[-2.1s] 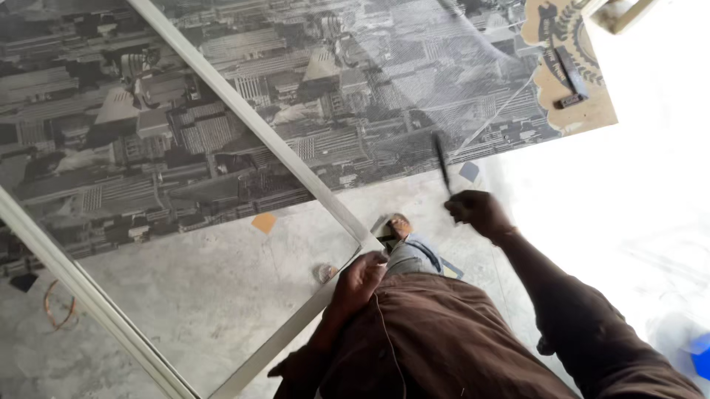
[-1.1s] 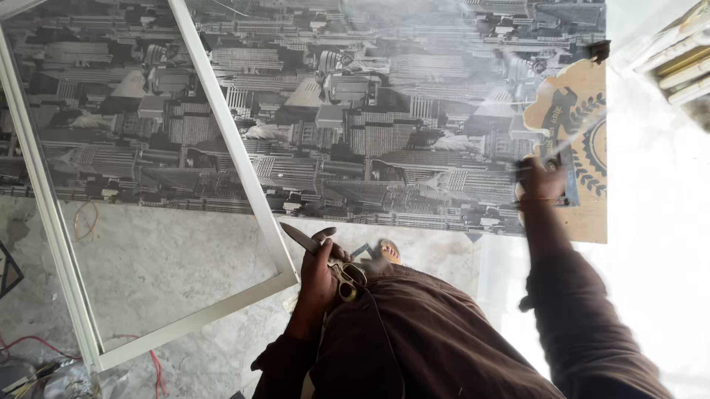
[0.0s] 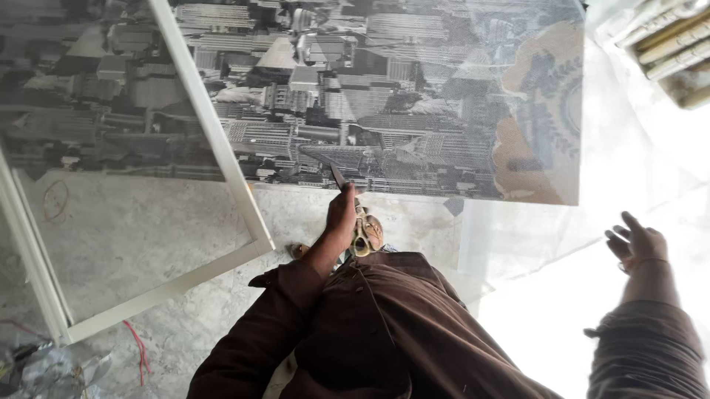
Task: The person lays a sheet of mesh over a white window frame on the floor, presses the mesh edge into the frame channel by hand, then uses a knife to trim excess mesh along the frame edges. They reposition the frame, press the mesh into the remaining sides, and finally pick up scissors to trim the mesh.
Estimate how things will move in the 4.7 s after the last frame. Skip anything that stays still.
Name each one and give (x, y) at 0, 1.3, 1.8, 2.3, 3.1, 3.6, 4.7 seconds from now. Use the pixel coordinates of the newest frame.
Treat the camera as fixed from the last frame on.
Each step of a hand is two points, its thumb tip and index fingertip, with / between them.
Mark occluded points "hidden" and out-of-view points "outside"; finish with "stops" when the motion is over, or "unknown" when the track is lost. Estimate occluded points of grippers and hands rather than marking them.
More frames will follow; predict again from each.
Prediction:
white window frame with mesh: (105, 144) (66, 198) outside outside outside outside outside
brass-handled scissors: (353, 205) (412, 148) (355, 165) hidden hidden hidden hidden
left hand: (349, 186)/(366, 193) (220, 268)/(232, 262) (116, 356)/(125, 350) outside outside outside outside
right hand: (622, 203)/(623, 218) (416, 154)/(431, 143) (222, 230)/(226, 213) (89, 122)/(115, 131) (143, 44)/(145, 50) (151, 151)/(147, 152) (113, 147)/(124, 155)

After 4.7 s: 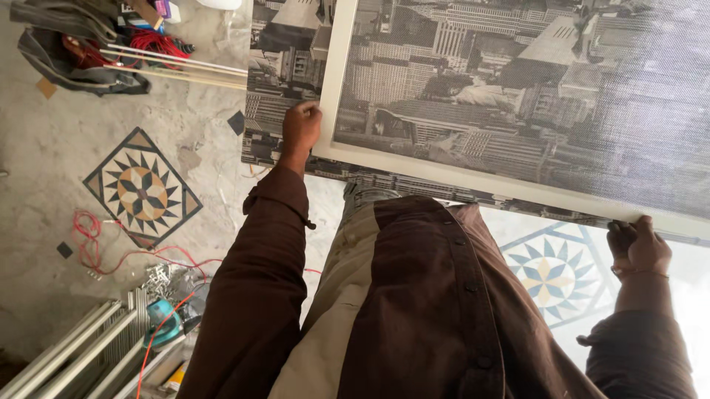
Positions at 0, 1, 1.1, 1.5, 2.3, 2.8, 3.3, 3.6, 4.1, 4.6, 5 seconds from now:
white window frame with mesh: (521, 94) (556, 107) stops
small metal blade tool: hidden (340, 141) (342, 141) (347, 139) (356, 138) (366, 139) (377, 139) (385, 143) (400, 149) (419, 152) (432, 156)
left hand: (319, 103)/(319, 97) (337, 151)/(336, 134) (338, 153)/(338, 136) (343, 144)/(345, 134) (345, 141)/(340, 121) (361, 163)/(364, 138) (358, 158)/(364, 136) (377, 166)/(381, 140) (391, 171)/(392, 142) (408, 173)/(411, 144) (421, 178)/(425, 146)
right hand: (649, 206)/(627, 207) (342, 151)/(343, 142) (346, 146)/(347, 141) (348, 141)/(353, 139) (349, 141)/(354, 136) (369, 145)/(371, 144) (368, 141)/(377, 143) (383, 149)/(386, 147) (398, 155)/(399, 151) (419, 159)/(419, 153) (431, 172)/(427, 157)

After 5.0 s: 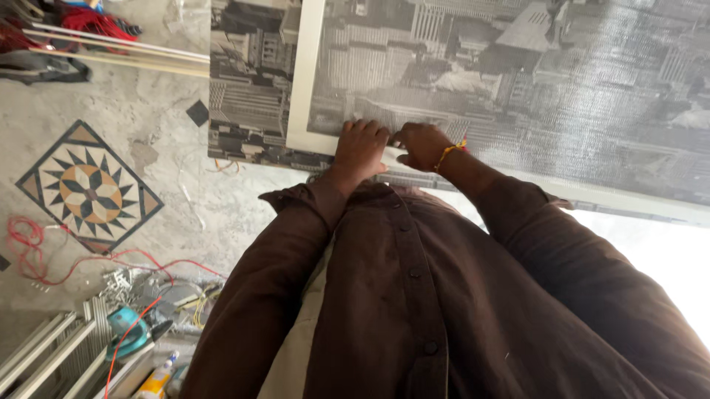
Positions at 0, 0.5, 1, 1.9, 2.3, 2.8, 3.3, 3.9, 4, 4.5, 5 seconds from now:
small metal blade tool: (397, 143) (418, 148) (440, 154) (477, 152) (496, 155) (515, 156) (531, 158) (552, 166) (560, 173) (572, 175) (582, 176)
left hand: (386, 167)/(389, 133) (411, 172)/(416, 140) (427, 172)/(436, 140) (458, 179)/(462, 144) (479, 181)/(486, 151) (501, 185)/(506, 153) (518, 191)/(523, 157) (535, 190)/(543, 162) (545, 194)/(555, 161) (557, 197)/(562, 163) (570, 193)/(579, 166)
right hand: (396, 160)/(392, 145) (415, 162)/(416, 150) (442, 162)/(437, 152) (466, 158)/(467, 154) (482, 161)/(483, 159) (501, 166)/(503, 160) (519, 166)/(519, 164) (544, 174)/(542, 169) (560, 184)/(552, 173) (572, 189)/(568, 171) (579, 186)/(578, 174)

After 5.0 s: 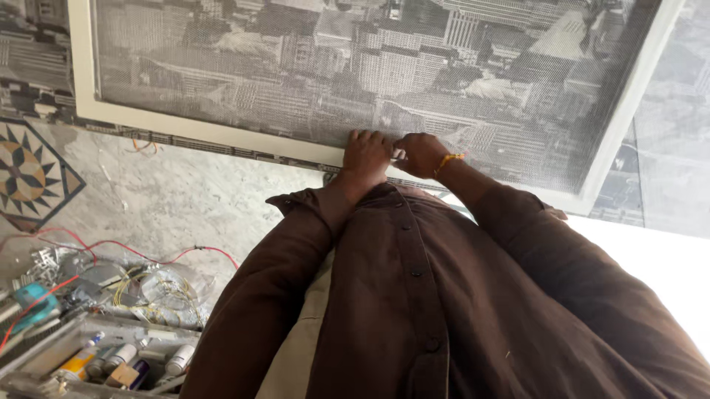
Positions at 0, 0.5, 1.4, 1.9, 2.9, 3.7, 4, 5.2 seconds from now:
small metal blade tool: (398, 155) (418, 158) (446, 157) (466, 163) (505, 172) (534, 184) (539, 183) (566, 191)
left hand: (387, 173)/(390, 144) (404, 177)/(412, 147) (431, 186)/(434, 156) (452, 194)/(454, 163) (491, 201)/(497, 171) (525, 205)/(530, 177) (527, 206)/(536, 178) (567, 195)/(557, 185)
right hand: (393, 166)/(397, 154) (416, 167)/(415, 155) (438, 165)/(436, 157) (457, 172)/(457, 167) (496, 180)/(496, 177) (536, 194)/(532, 187) (539, 192)/(531, 183) (572, 194)/(568, 192)

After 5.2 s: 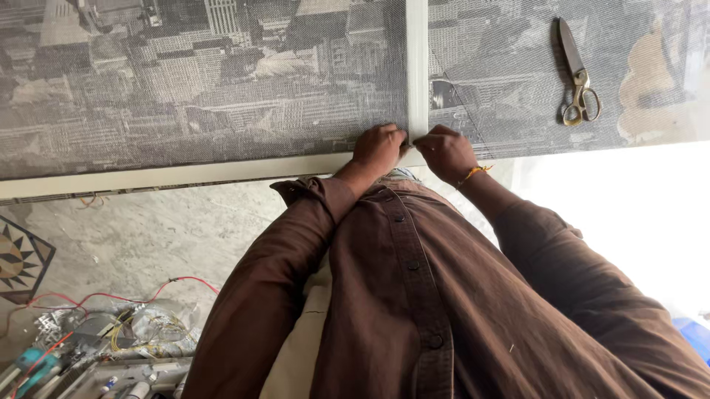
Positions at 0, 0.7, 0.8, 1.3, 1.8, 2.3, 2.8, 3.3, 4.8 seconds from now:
brass-handled scissors: (578, 78) (578, 78) (578, 78) (574, 78) (577, 75) (554, 88) (568, 76) stops
loose sheet of grey mesh: (577, 78) (577, 78) (577, 78) (577, 78) (577, 78) (577, 78) (577, 78) (577, 78) outside
small metal blade tool: (413, 143) (509, 126) (551, 123) hidden hidden hidden hidden hidden hidden
left hand: (413, 147)/(401, 140) (419, 154)/(399, 140) (402, 151)/(387, 133) (295, 180)/(281, 172) (292, 182)/(281, 177) (256, 182)/(257, 178) (246, 200)/(247, 195) (276, 196)/(277, 191) (603, 219)/(628, 175)
right hand: (418, 144)/(417, 143) (489, 122)/(499, 119) (533, 114)/(542, 112) (545, 103)/(595, 76) (548, 93)/(594, 66) (502, 106)/(524, 86) (381, 228)/(404, 211) (474, 261)/(474, 256) (641, 119)/(674, 82)

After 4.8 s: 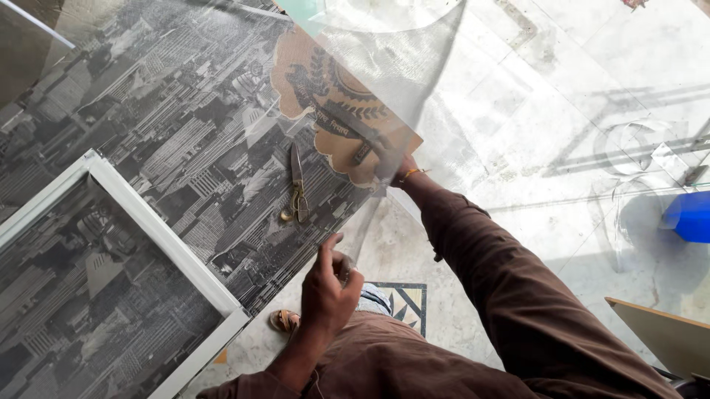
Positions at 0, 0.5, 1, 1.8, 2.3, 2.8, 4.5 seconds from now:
loose sheet of grey mesh: (322, 111) (323, 117) (316, 146) (316, 146) hidden hidden hidden
dark metal try square: (361, 135) (372, 149) (487, 230) outside outside outside outside
left hand: (352, 271)/(337, 234) (349, 268)/(335, 236) (396, 283)/(378, 245) outside outside outside outside
right hand: (375, 166)/(364, 139) (363, 178)/(368, 168) (478, 228)/(498, 220) outside outside outside outside

